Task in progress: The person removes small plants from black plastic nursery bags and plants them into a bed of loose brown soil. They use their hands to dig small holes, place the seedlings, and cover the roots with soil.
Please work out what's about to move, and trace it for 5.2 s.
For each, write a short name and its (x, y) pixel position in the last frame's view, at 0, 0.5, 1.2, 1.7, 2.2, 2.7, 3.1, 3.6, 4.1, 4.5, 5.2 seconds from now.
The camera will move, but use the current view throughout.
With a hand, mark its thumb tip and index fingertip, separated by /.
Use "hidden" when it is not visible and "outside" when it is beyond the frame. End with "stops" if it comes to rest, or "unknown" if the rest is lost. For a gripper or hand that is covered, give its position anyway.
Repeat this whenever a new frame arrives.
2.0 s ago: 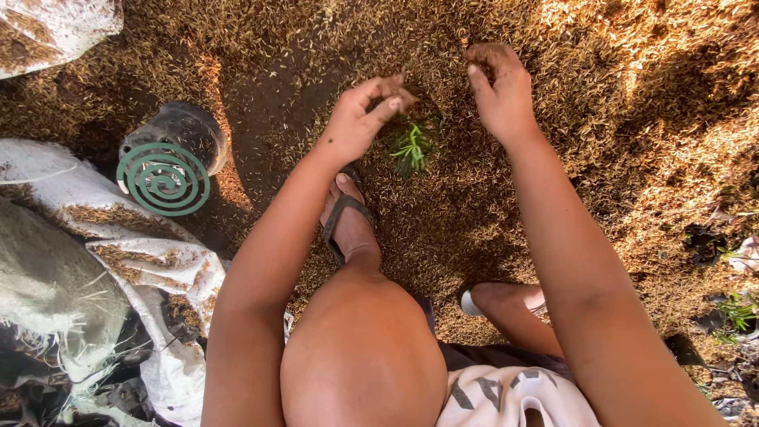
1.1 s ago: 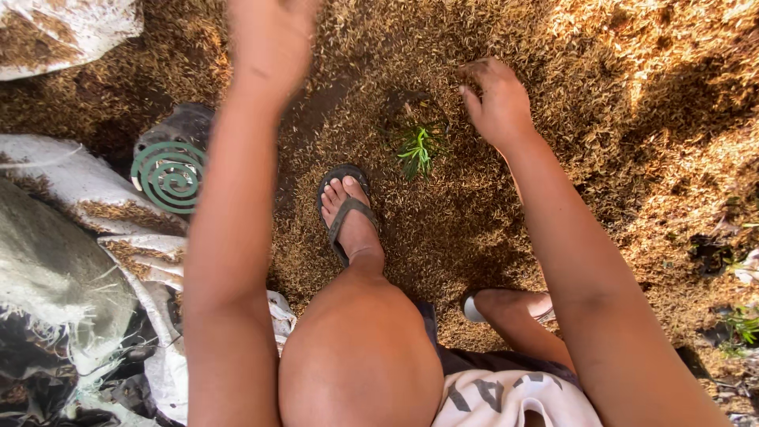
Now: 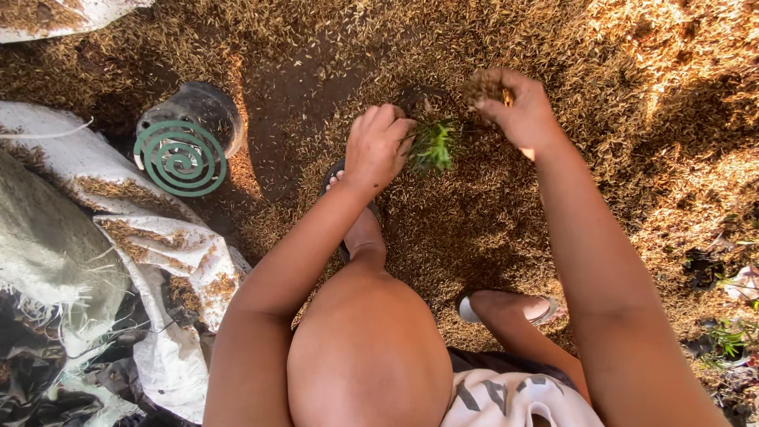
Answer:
green seedling in black nursery bag: (427, 128) (426, 126) (427, 129) (434, 147) (427, 141) (419, 130) (435, 138) (436, 137) (446, 136) (426, 134) (432, 147)
left hand: (411, 137)/(412, 123) (403, 134)/(386, 97) (406, 107)/(394, 89) (405, 130)/(409, 100) (414, 107)/(410, 102) (396, 114)/(396, 88) (432, 95)/(432, 90) (426, 98)/(430, 80) (453, 106)/(448, 102) (416, 85)/(416, 78) (449, 114)/(454, 115)
right hand: (481, 111)/(475, 89) (422, 109)/(417, 76) (462, 88)/(457, 77) (458, 125)/(452, 96) (437, 131)/(436, 117) (446, 121)/(447, 93) (451, 130)/(442, 110) (457, 133)/(445, 114) (446, 150)/(450, 119) (442, 148)/(433, 120) (448, 164)/(449, 156)

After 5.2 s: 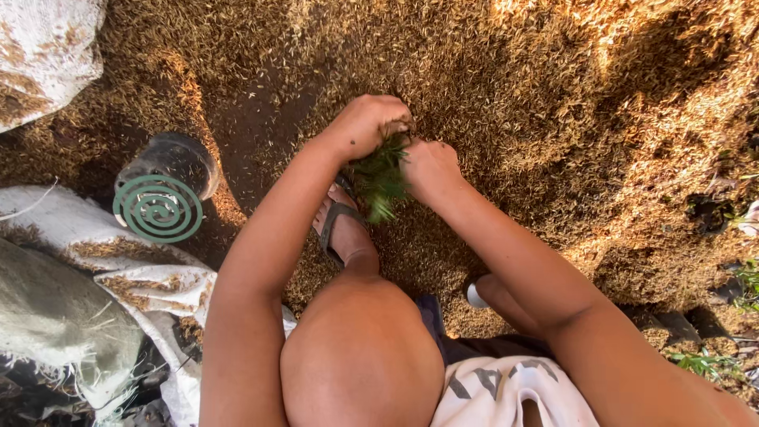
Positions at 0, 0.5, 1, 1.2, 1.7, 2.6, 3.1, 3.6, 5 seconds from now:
green seedling in black nursery bag: (385, 161) (394, 146) (396, 152) (392, 154) (399, 156) (388, 155) (396, 160) (387, 151) (391, 150)
left hand: (398, 126)/(402, 126) (387, 190)/(387, 181) (390, 190)/(389, 187) (384, 187)/(382, 183) (404, 175)/(414, 138) (356, 146)/(346, 115) (358, 126)/(368, 103) (346, 151)/(352, 121) (363, 133)/(348, 108)
right hand: (411, 172)/(410, 164) (441, 170)/(448, 166) (420, 189)/(428, 193) (426, 185)/(425, 180) (431, 136)/(410, 115) (398, 137)/(397, 115) (418, 150)/(416, 130) (410, 135)/(394, 113) (404, 146)/(402, 128)

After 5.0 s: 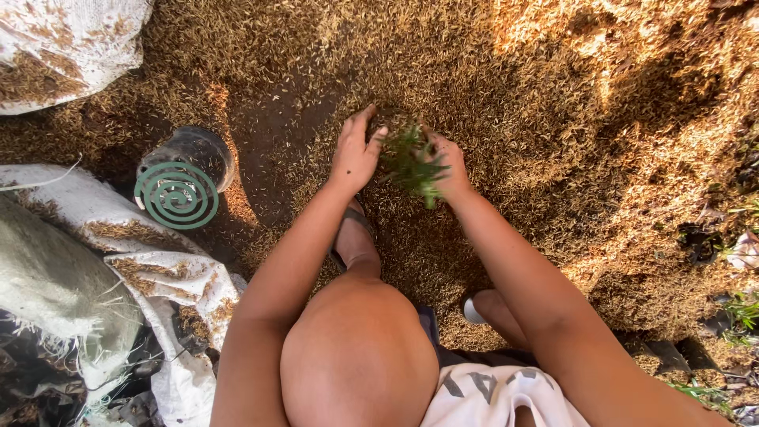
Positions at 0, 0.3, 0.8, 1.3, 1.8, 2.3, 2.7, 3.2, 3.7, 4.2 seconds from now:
green seedling in black nursery bag: (407, 149) (394, 138) (407, 131) (407, 137) (407, 130) (407, 146) (400, 138) (390, 137) (400, 123) (402, 125)
left hand: (382, 130)/(369, 104) (370, 142)/(347, 119) (384, 116)/(388, 94) (394, 118)/(398, 106) (370, 130)/(382, 92) (383, 178)/(403, 148) (360, 159)/(378, 126) (371, 130)/(368, 100) (384, 119)/(387, 91) (389, 150)/(391, 160)
right hand: (420, 147)/(419, 130) (406, 121)/(401, 109) (433, 134)/(426, 133) (424, 145)/(412, 128) (438, 157)/(438, 133) (451, 129)/(446, 113) (410, 120)/(402, 116) (409, 123)/(414, 98) (424, 125)/(409, 97) (417, 143)/(421, 100)

